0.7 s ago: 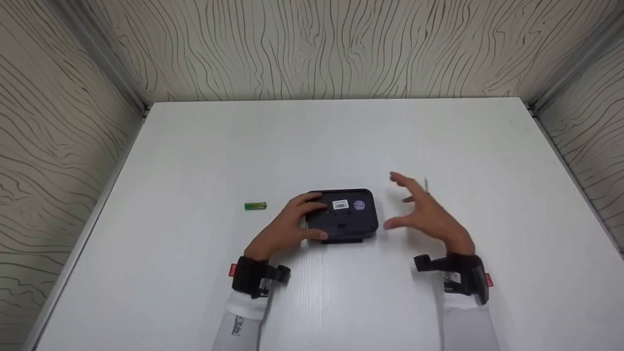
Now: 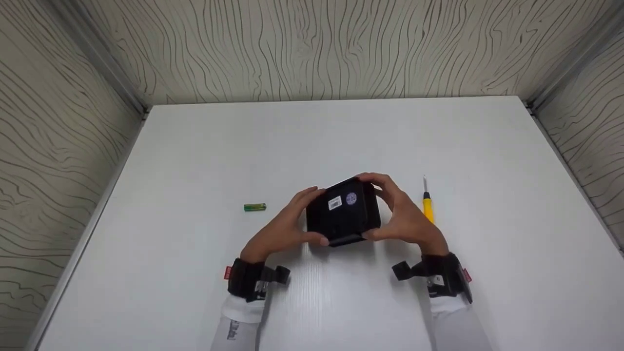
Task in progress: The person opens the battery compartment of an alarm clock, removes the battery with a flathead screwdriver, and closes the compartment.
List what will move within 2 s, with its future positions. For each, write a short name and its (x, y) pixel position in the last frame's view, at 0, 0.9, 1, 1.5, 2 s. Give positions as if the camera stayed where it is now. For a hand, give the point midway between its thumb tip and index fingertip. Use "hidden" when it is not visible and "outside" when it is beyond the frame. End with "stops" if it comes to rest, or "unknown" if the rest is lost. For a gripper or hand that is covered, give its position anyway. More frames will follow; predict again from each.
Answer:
left hand: (336, 223) (338, 209) (336, 206) (328, 222) (326, 227)
right hand: (370, 215) (358, 221) (360, 218) (361, 224) (360, 226)

